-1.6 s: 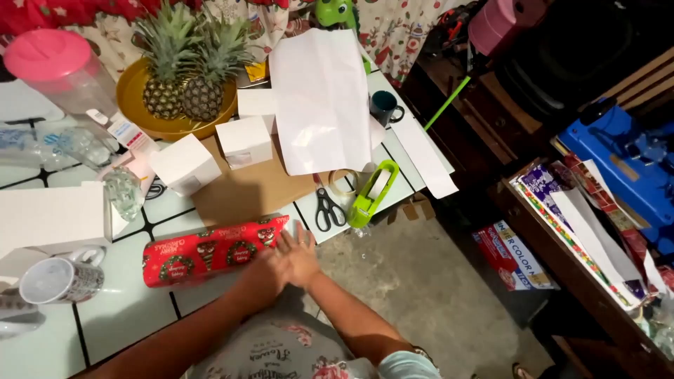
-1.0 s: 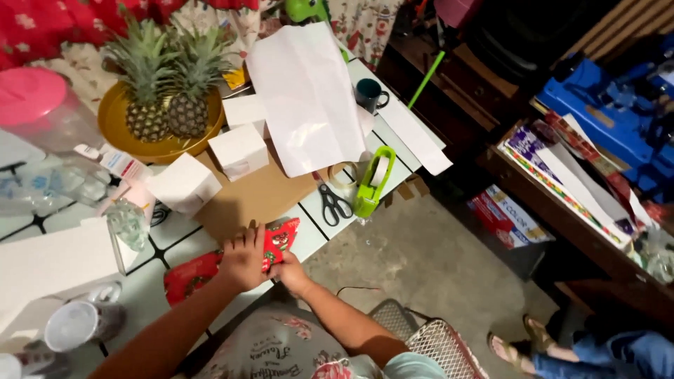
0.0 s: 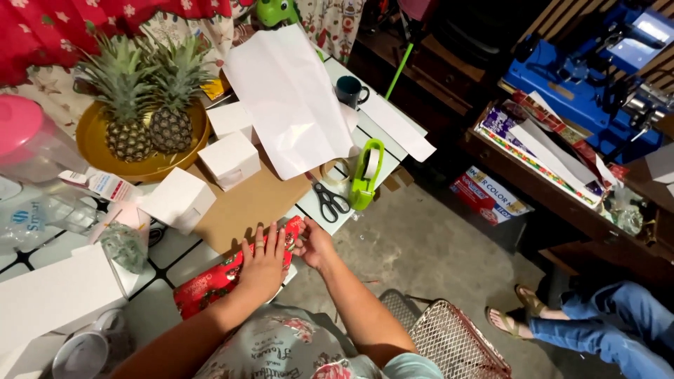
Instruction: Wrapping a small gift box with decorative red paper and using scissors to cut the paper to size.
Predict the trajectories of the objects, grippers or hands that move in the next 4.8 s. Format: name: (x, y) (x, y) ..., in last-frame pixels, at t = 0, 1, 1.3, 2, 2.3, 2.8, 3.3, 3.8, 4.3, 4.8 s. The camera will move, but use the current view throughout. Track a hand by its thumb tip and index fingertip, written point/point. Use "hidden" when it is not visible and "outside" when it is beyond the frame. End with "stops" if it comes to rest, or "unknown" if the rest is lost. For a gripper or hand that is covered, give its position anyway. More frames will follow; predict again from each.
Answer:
gift box in red Christmas wrapping paper: (232, 272) (235, 271) (234, 270) (234, 277) (232, 282) (232, 287) (232, 292) (228, 286) (253, 275) (289, 258)
left hand: (285, 272)/(281, 232) (284, 280)/(282, 231) (282, 277)/(281, 229) (279, 286)/(304, 266) (298, 311)/(298, 277) (291, 289)/(279, 273) (291, 277)/(288, 259) (298, 276)/(291, 251) unknown
right hand: (304, 216)/(299, 224) (312, 215)/(300, 218) (290, 227)/(277, 227) (286, 270)/(284, 265) (290, 274)/(292, 241) (291, 275)/(286, 270) (290, 276)/(288, 249) (289, 272)/(286, 239) (312, 289)/(306, 265) outside

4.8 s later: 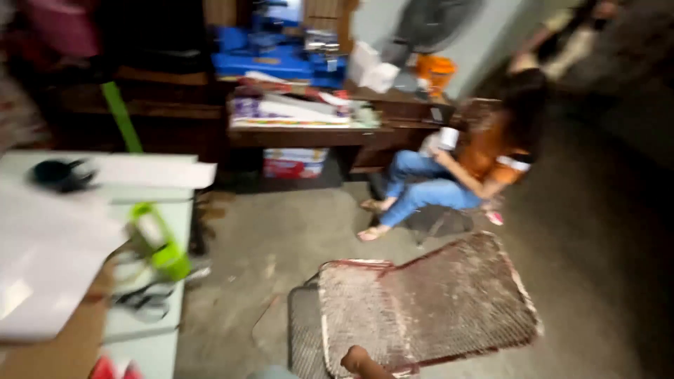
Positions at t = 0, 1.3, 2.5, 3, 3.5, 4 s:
gift box in red Christmas wrapping paper: (114, 371) (94, 348) (119, 341) (123, 356) (125, 363) (118, 357)
left hand: (174, 374)/(151, 321) (194, 363)/(157, 317) (113, 321)/(43, 310) (106, 331)/(38, 321) (93, 342)/(27, 333) (81, 352)/(18, 337)
right hand: (338, 361)/(347, 358) outside/(160, 267) outside/(135, 304) outside/(126, 331) outside/(115, 349) outside/(132, 327)

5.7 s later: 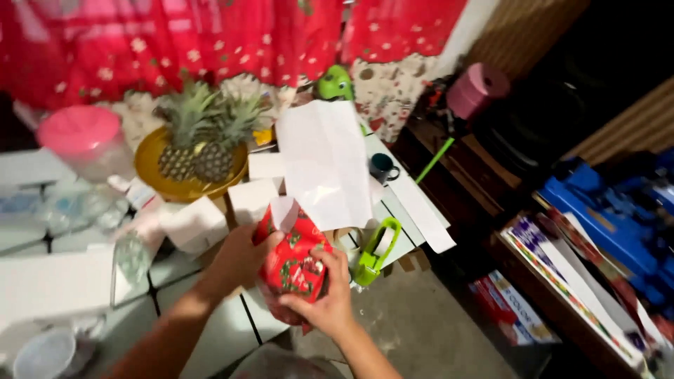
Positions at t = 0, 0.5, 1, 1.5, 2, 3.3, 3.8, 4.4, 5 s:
gift box in red Christmas wrapping paper: (292, 263) (256, 308) (257, 330) (251, 318) (241, 313) (229, 332) (231, 327) (226, 336) (222, 330)
left hand: (283, 236)/(274, 250) (262, 258)/(256, 243) (269, 275)/(259, 283) (281, 270)/(262, 274) (290, 317)/(282, 286) (289, 316)/(286, 319) (303, 320)/(300, 323) (297, 312)/(288, 315) (287, 314)/(286, 318)
right hand: (282, 301)/(312, 254) (265, 304)/(279, 268) (267, 300)/(282, 294) (280, 299)/(286, 289) (287, 327)/(292, 295) (298, 324)/(300, 318) (305, 320)/(300, 314) (300, 331)/(292, 324) (297, 314)/(300, 309)

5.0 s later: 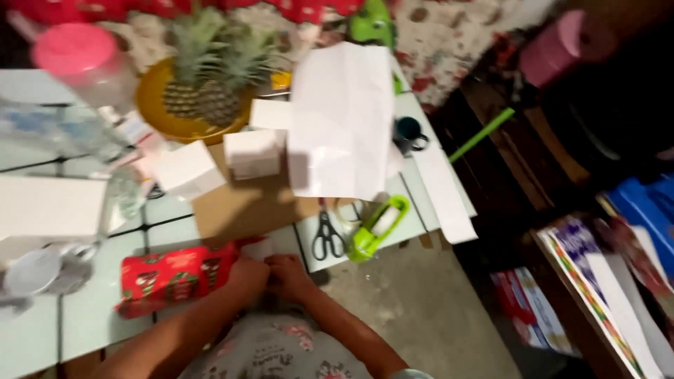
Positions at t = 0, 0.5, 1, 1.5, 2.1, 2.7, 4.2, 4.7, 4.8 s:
gift box in red Christmas wrapping paper: (184, 278) (182, 275) (214, 283) (188, 280) (198, 267) (183, 274) (171, 263) stops
left hand: (261, 273)/(260, 277) (259, 261)/(257, 263) (258, 250)/(254, 256) (261, 240)/(267, 235) (207, 264)/(228, 250) (233, 256)/(235, 227) (233, 286)/(235, 269) (232, 286)/(239, 272) (231, 286)/(236, 274)
right hand: (260, 279)/(265, 275) (280, 276)/(278, 263) (238, 288)/(250, 274) (215, 273)/(234, 261) (215, 269)/(232, 257) (217, 266)/(234, 248) (233, 285)/(237, 268) (255, 259)/(220, 268) (260, 263)/(229, 264)

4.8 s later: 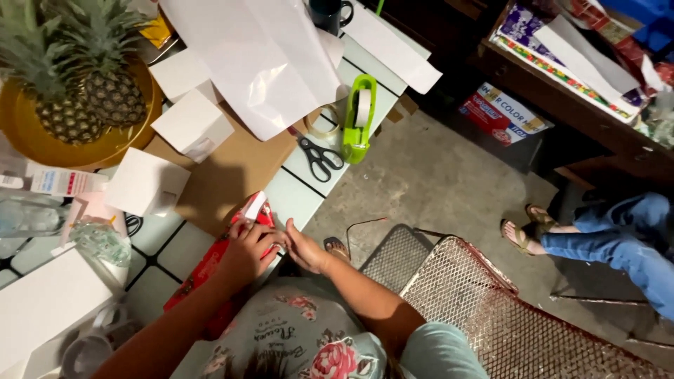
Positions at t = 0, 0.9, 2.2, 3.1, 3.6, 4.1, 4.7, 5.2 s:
gift box in red Christmas wrapping paper: (217, 268) (217, 268) (214, 272) (211, 279) (215, 283) (222, 283) (220, 289) (218, 290)
left hand: (278, 249)/(276, 238) (277, 248)/(277, 241) (278, 259)/(272, 255) (267, 248)/(264, 238) (251, 243)/(244, 228) (256, 229)/(242, 233) (259, 234)/(251, 231) (249, 237)/(244, 233)
right hand: (290, 214)/(263, 234) (304, 253)/(271, 236) (278, 224)/(259, 207) (281, 256)/(261, 223) (253, 269)/(254, 236) (253, 265)/(255, 236) (253, 269)/(251, 240) (253, 268)/(252, 242)

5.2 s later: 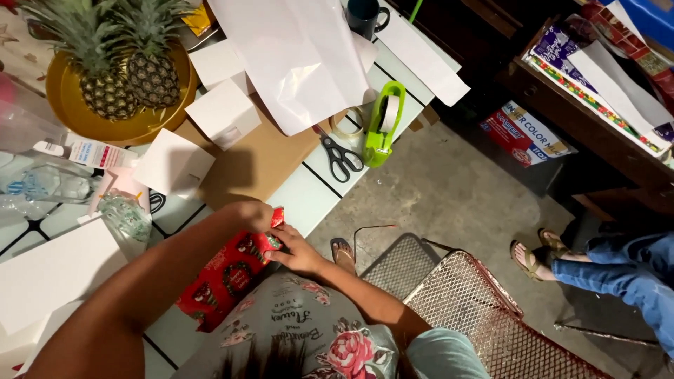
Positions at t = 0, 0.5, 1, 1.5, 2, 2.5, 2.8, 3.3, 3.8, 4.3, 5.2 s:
left hand: (264, 226)/(259, 222) (270, 226)/(268, 231) (261, 220)/(250, 224) (272, 239)/(277, 232) (268, 263)/(270, 232) (269, 255)/(270, 234) (267, 259)/(271, 235) (267, 262)/(269, 240) (265, 262)/(265, 241) (269, 263)/(266, 236) (270, 277)/(271, 234)
right hand: (266, 257)/(267, 231) (264, 255)/(267, 230) (264, 256)/(267, 229) (266, 256)/(269, 229) (272, 257)/(274, 230) (295, 233)/(287, 217) (288, 251)/(279, 225) (291, 235)/(279, 217) (281, 240)/(271, 225) (281, 233)/(271, 214) (282, 226)/(264, 216)

